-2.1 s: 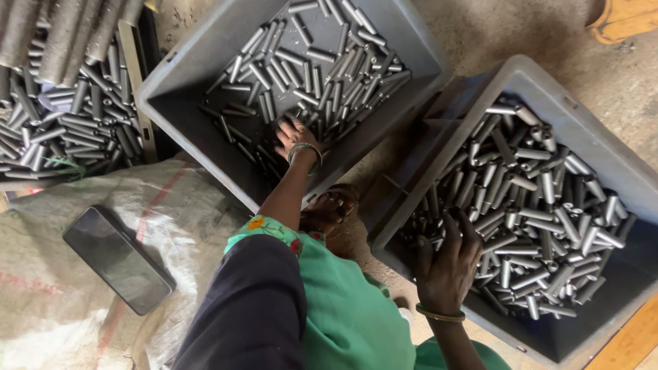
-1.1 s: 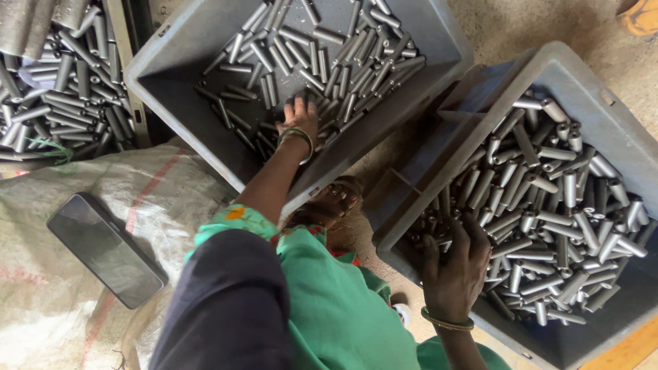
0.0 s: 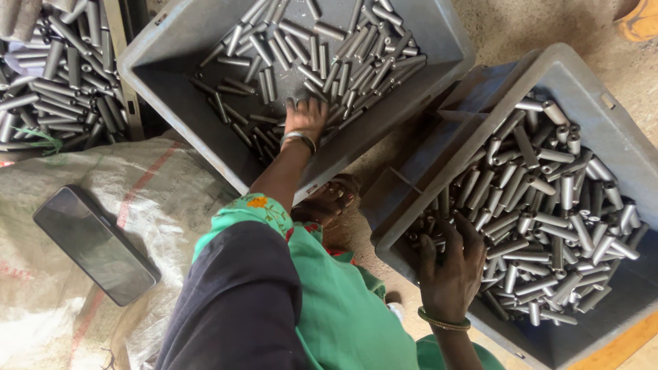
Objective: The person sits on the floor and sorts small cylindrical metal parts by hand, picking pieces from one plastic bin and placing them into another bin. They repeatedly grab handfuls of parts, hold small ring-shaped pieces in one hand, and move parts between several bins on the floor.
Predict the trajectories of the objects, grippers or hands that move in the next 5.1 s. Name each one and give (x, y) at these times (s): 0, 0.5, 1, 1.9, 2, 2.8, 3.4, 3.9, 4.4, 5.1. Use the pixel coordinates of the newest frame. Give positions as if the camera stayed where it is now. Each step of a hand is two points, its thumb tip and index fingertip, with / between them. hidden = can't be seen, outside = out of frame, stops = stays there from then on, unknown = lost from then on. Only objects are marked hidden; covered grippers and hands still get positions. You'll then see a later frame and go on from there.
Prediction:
handful of short metal tubes: (308, 106) (311, 103) (281, 72) (526, 281) (514, 278) (527, 361) outside (519, 312) (517, 318) (529, 341)
left hand: (316, 115)/(325, 95) (317, 117)/(310, 93) (292, 64)/(296, 50) (584, 271)/(575, 256) (566, 267)/(557, 250) outside/(572, 342) outside/(560, 362) (538, 327)/(537, 284) (510, 326)/(528, 278) (496, 355)/(534, 348)
right hand: (425, 239)/(444, 221) (427, 237)/(442, 220) (418, 219)/(435, 206) (494, 313)/(491, 286) (521, 339)/(519, 313) outside (618, 363)/(588, 316) (598, 348)/(563, 317) (584, 341)/(555, 307) (584, 360)/(559, 314)

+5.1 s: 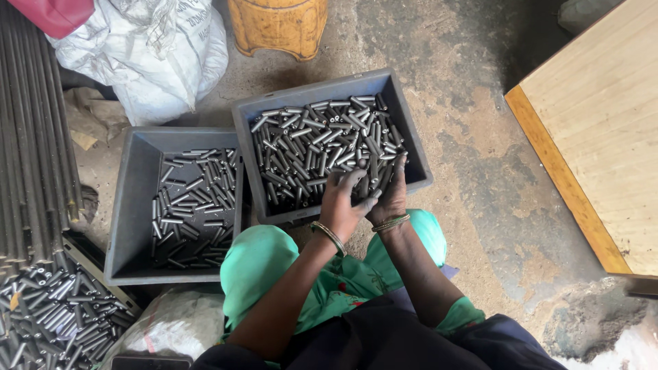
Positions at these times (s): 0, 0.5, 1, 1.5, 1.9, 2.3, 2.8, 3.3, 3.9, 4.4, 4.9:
handful of short metal tubes: (374, 177) (369, 180) (373, 187) (368, 200) (377, 199) (384, 214) outside outside outside outside outside
left hand: (374, 199)/(364, 175) (367, 187)/(364, 183) (380, 207)/(370, 167) (370, 186)/(366, 179) (312, 178)/(349, 175) (322, 184)/(361, 171) (271, 151)/(290, 147) (238, 157)/(260, 153) (237, 161)/(255, 156) stops
right hand: (406, 155)/(372, 154) (381, 160)/(368, 155) (380, 169)/(374, 163) (375, 179)/(364, 178) (352, 209)/(387, 168) (353, 214)/(397, 188) (599, 233)/outside outside outside outside outside

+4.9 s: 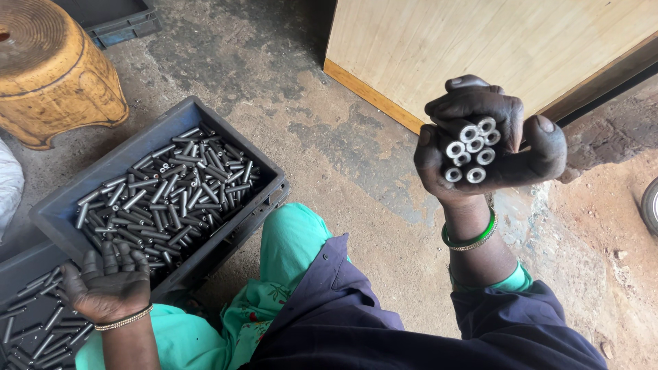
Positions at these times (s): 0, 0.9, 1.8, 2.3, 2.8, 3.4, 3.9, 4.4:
handful of short metal tubes: (472, 150) (423, 140) (334, 182) (277, 194) (187, 166) hidden hidden hidden
left hand: (60, 269)/(91, 251) (66, 262)/(91, 252) (43, 280)/(74, 261) (44, 277)/(68, 259) (4, 289)/(24, 266) (62, 313)/(34, 338) (121, 251)/(112, 234) (149, 304)/(134, 294)
right hand: (431, 113)/(533, 125) (407, 137)/(452, 104) (331, 151)/(330, 153) (265, 180)/(268, 177) (179, 177)/(178, 153) (196, 228)/(187, 207) (212, 231)/(197, 212) (210, 227)/(199, 213)

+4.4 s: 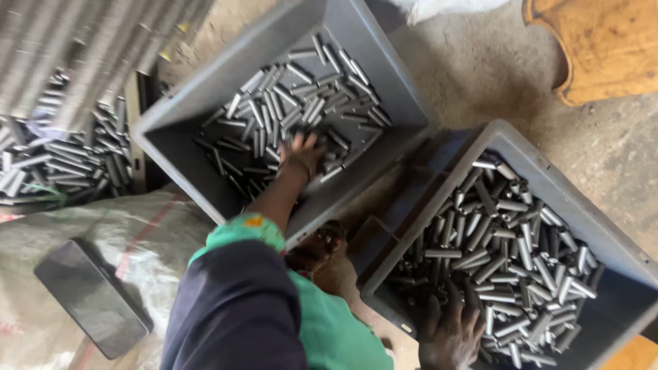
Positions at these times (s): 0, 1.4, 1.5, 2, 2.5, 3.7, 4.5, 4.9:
handful of short metal tubes: hidden (296, 148) (297, 148) (299, 159) (301, 162) (376, 245) outside outside
left hand: (316, 172)/(325, 148) (305, 170)/(302, 141) (306, 175)/(302, 141) (310, 186)/(312, 155) (330, 177)/(312, 151) (388, 253)/(408, 222) outside outside
right hand: (432, 300)/(450, 280) (434, 297)/(453, 279) (434, 295)/(452, 278) (435, 294)/(455, 277) (438, 295)/(455, 278) (448, 291)/(493, 258) outside outside

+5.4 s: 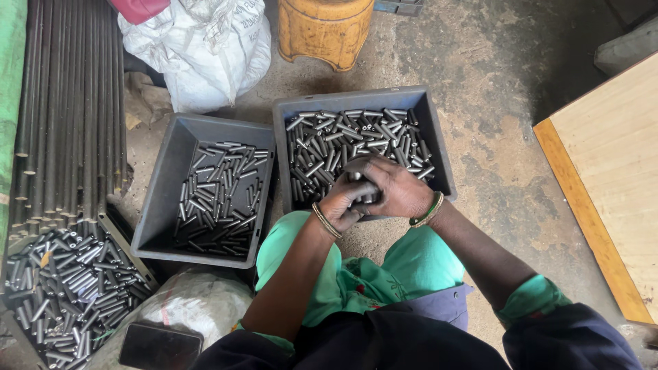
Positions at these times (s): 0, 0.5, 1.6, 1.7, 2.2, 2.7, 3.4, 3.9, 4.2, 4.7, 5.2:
handful of short metal tubes: (365, 189) (357, 188) (392, 182) (390, 175) (356, 192) (522, 192) outside outside outside outside outside
left hand: (374, 186)/(371, 167) (364, 181)/(357, 168) (327, 153)/(361, 148) (319, 157)/(354, 150) (302, 156)/(344, 136) (304, 151)/(332, 148) (279, 147)/(297, 145) (280, 148)/(294, 149) (287, 150)/(301, 149) (290, 153)/(303, 153) (291, 153)/(304, 155)
right hand: (355, 213)/(345, 166) (349, 218)/(369, 150) (375, 188)/(395, 161) (366, 185)/(394, 156) (330, 196)/(371, 164) (482, 175)/(555, 177) outside outside outside outside outside

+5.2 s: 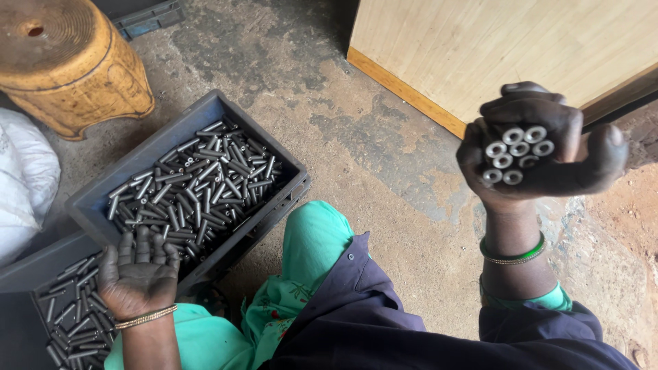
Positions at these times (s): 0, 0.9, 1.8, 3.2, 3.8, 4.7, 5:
handful of short metal tubes: (516, 154) (494, 146) (346, 177) (306, 204) (219, 153) hidden hidden
left hand: (105, 247)/(129, 235) (107, 247)/(126, 236) (110, 244)/(128, 233) (104, 241)/(120, 227) (102, 233)/(119, 212) (107, 303)/(75, 345) (99, 302)/(71, 345)
right hand: (477, 115)/(597, 141) (439, 113)/(578, 118) (344, 137)/(347, 143) (296, 185)/(297, 184) (205, 165)/(216, 145) (230, 215)/(223, 195) (233, 220)/(219, 200)

